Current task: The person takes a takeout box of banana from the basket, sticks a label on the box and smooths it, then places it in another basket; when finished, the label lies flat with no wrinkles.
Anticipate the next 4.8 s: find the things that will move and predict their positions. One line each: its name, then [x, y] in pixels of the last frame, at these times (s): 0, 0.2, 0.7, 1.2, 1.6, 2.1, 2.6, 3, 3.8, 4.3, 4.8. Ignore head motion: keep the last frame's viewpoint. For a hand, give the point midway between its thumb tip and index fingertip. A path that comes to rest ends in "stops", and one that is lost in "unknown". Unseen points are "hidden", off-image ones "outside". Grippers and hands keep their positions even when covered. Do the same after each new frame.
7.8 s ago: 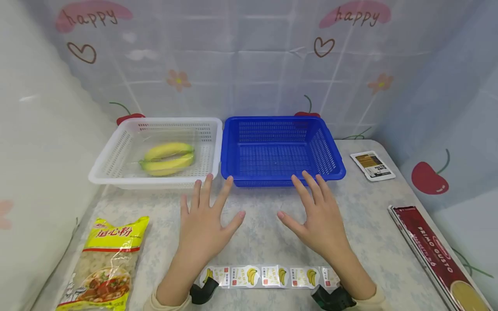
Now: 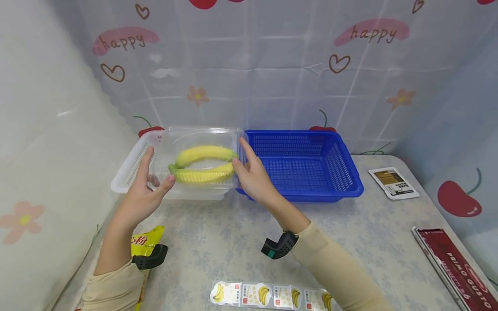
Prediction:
clear plastic box of bananas: [202, 160] [204, 162] [203, 168] [202, 181] [204, 194] [209, 211] [214, 227] [224, 235] [262, 238] [282, 235] [290, 234]
left hand: [166, 163] [167, 163] [169, 168] [167, 182] [166, 196] [172, 217] [181, 234] [194, 240] [235, 239] [256, 235] [265, 233]
right hand: [238, 147] [239, 149] [239, 156] [240, 170] [242, 186] [246, 206] [252, 223] [262, 231] [298, 238] [319, 236] [329, 234]

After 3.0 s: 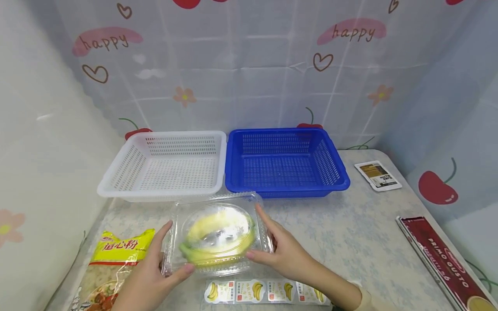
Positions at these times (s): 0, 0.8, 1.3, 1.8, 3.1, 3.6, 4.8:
clear plastic box of bananas: [216, 233] [254, 234] [274, 231] [281, 229] stops
left hand: [185, 241] [227, 238] [248, 232] [257, 230] [241, 229] [217, 265] [216, 292]
right hand: [253, 227] [289, 232] [309, 230] [319, 228] [328, 219] [273, 256] [227, 287]

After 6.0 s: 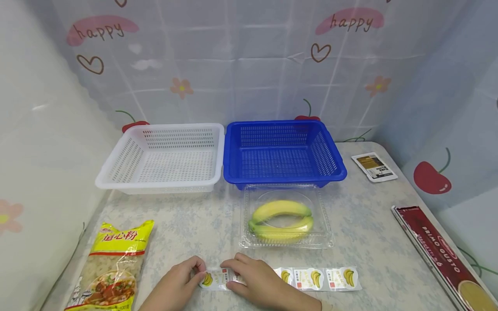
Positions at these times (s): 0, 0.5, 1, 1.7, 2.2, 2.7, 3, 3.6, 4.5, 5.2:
white banana label sticker: [215, 276] [213, 277] [219, 268] [239, 245] [259, 230] [275, 216] [281, 208] stops
left hand: [209, 275] [208, 272] [212, 262] [230, 246] [250, 232] [268, 215] [275, 208] [278, 202] [278, 204] [275, 208]
right hand: [224, 276] [222, 274] [226, 266] [246, 244] [266, 229] [284, 214] [290, 207] [292, 201] [292, 203] [296, 207]

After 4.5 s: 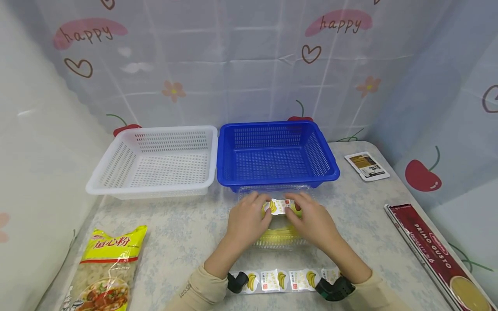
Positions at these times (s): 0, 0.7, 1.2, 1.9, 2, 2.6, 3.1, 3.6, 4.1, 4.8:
left hand: [272, 205] [270, 209] [269, 209] [270, 212] [269, 212] [265, 214] [251, 221] [248, 220] [250, 218] [253, 215]
right hand: [286, 204] [290, 207] [289, 205] [289, 206] [290, 206] [295, 204] [322, 181] [335, 161] [327, 158] [326, 159]

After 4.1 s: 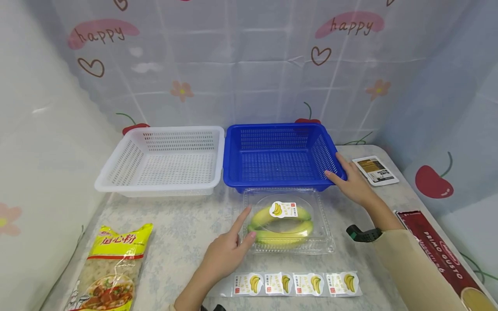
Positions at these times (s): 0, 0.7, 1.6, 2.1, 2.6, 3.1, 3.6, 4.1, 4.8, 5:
clear plastic box of bananas: [283, 221] [284, 222] [281, 232] [278, 239] [277, 221] [276, 177] [279, 154] [279, 145] [278, 155] [278, 156]
white banana label sticker: [284, 209] [284, 210] [282, 221] [277, 227] [275, 208] [273, 164] [278, 138] [279, 131] [279, 144] [279, 145]
left hand: [256, 220] [258, 217] [251, 228] [242, 234] [234, 215] [235, 172] [245, 145] [250, 137] [257, 143] [257, 144]

